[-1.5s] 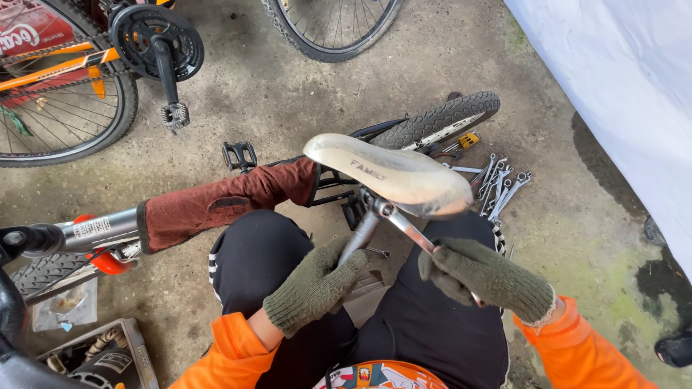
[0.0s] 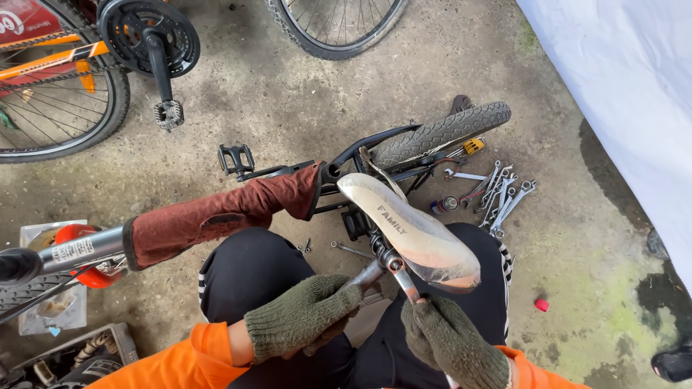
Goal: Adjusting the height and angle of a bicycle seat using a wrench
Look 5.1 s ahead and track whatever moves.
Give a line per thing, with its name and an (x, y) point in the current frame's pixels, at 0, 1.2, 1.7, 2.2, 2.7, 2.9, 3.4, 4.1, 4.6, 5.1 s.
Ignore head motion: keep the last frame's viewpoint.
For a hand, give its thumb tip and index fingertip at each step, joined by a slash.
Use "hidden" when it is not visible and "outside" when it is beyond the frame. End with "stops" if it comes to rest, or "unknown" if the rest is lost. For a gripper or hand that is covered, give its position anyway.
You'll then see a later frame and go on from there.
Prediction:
white bicycle saddle with seat post: (407, 236) (393, 227) (401, 284) (406, 295) (394, 294) (393, 294) (398, 298) (394, 298) (391, 293) (419, 306)
silver offset ring wrench: (419, 308) (418, 288) (438, 314) (455, 320) (473, 304) (472, 303) (466, 299) (462, 301) (474, 299) (472, 288)
left hand: (358, 295)/(351, 317) (391, 292)/(411, 251) (423, 244)/(416, 234) (428, 213)/(417, 211) (407, 210)/(413, 197) (405, 192)/(406, 205) (419, 194)/(414, 208) (411, 191)/(408, 208) (409, 194)/(392, 198) (427, 301)/(419, 282)
right hand: (414, 307)/(418, 330) (421, 252)/(406, 256) (441, 282)/(413, 310) (452, 338)/(456, 311) (534, 294)/(485, 308) (527, 294)/(494, 301) (511, 280)/(480, 294) (502, 283)/(476, 302) (473, 245)/(488, 240) (485, 239)/(482, 222)

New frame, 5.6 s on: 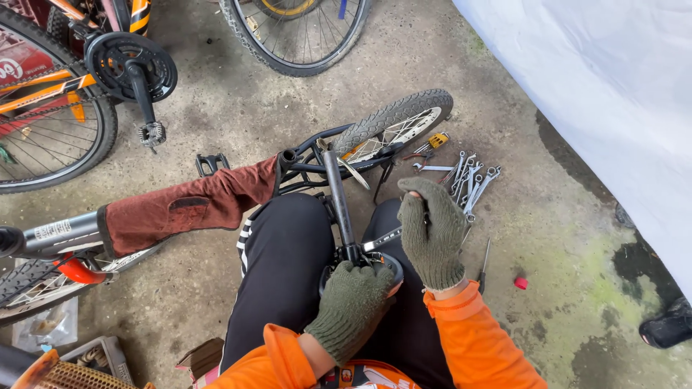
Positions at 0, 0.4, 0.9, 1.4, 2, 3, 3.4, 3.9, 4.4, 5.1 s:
white bicycle saddle with seat post: (359, 259) (373, 274) (346, 306) (338, 308) (337, 306) (335, 316) (334, 317) (332, 309) (339, 292) (336, 274)
silver offset ring wrench: (399, 232) (409, 220) (401, 229) (366, 234) (350, 234) (363, 248) (358, 242) (365, 226) (352, 222) (327, 222)
left hand: (392, 284)/(385, 274) (382, 297)/(384, 271) (336, 263)/(320, 274) (336, 253)/(334, 274) (341, 265)/(328, 264) (341, 267)/(352, 256) (339, 266)/(344, 249) (373, 240)/(364, 214) (357, 233)/(354, 218) (315, 136)/(344, 142)
right hand: (409, 196)/(404, 183) (417, 167)/(414, 156) (388, 170)/(378, 155) (365, 156)/(348, 154) (338, 163)/(332, 165) (382, 170)/(357, 185) (359, 173)/(345, 179) (367, 180)/(361, 175) (472, 249)/(460, 233) (395, 222)/(384, 229)

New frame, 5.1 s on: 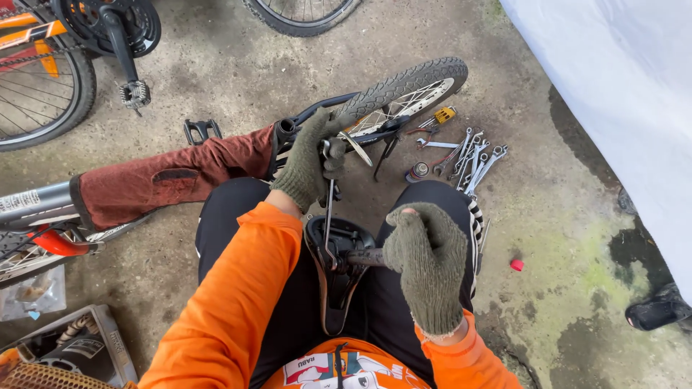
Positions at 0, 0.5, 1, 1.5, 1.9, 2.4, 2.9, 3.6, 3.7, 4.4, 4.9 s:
white bicycle saddle with seat post: (339, 268) (344, 276) (345, 280) (347, 278) (353, 277) (352, 270) (345, 281) (332, 273) (331, 236) (348, 276) (357, 285)
silver offset ring wrench: (329, 205) (326, 214) (328, 219) (338, 217) (346, 218) (350, 212) (337, 189) (316, 170) (322, 171) (393, 237) (389, 242)
left hand: (319, 111)/(350, 118) (282, 111)/(338, 126) (294, 118)/(339, 125) (335, 116)/(366, 128) (353, 110)/(384, 121) (363, 140)/(363, 154) (386, 240)/(332, 171) (343, 242)/(314, 177) (336, 252)/(318, 179) (347, 193)/(340, 204) (368, 247)/(335, 210)
right hand: (408, 214)/(394, 221) (439, 179)/(426, 189) (449, 193)/(430, 194) (472, 209)/(443, 207) (488, 237)/(456, 221) (474, 226)/(453, 219) (448, 220)/(435, 212) (338, 235)/(323, 223) (358, 223)/(345, 218) (394, 199)/(368, 206) (396, 202)/(361, 217)

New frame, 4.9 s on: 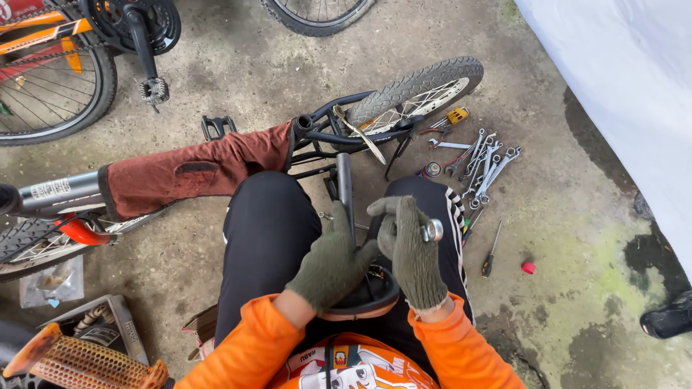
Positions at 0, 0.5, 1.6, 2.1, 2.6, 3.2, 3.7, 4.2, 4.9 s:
white bicycle saddle with seat post: (365, 283) (365, 284) (302, 265) (326, 276) (351, 271) (332, 213) (346, 215) (360, 224) (370, 232)
silver offset ring wrench: (398, 240) (402, 240) (384, 254) (397, 274) (407, 269) (409, 249) (395, 240) (409, 260) (422, 279)
left hand: (377, 246)/(345, 209) (361, 304)/(380, 281) (323, 157)/(322, 188) (353, 265)/(327, 211) (347, 310)/(340, 276) (314, 250)/(321, 190) (307, 249)/(329, 194) (333, 261)/(345, 204) (387, 301)/(386, 292)
right hand: (406, 201)/(371, 215) (416, 191)/(388, 201) (417, 230)/(419, 198) (433, 260)/(422, 248) (439, 282)/(433, 267) (450, 257)/(446, 241) (434, 243)/(436, 231) (437, 262)/(428, 252) (451, 288)/(443, 295)

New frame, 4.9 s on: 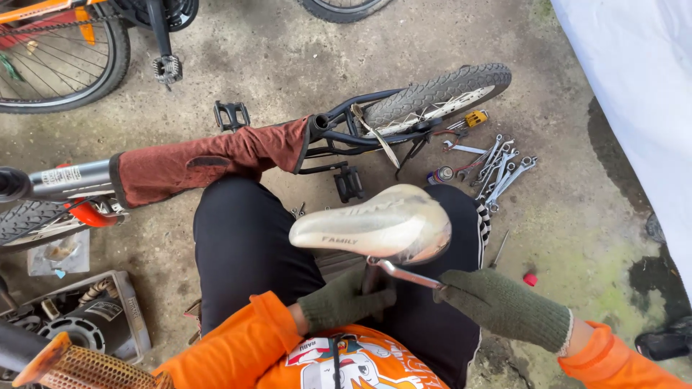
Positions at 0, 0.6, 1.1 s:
white bicycle saddle with seat post: (376, 229) (395, 153) (394, 141)
silver offset ring wrench: (424, 281) (421, 231) (415, 225)
left hand: (387, 301)/(387, 290) (370, 240)/(364, 240) (361, 219)/(365, 215)
right hand: (453, 293)/(443, 300) (430, 243)/(409, 246) (420, 232)/(396, 231)

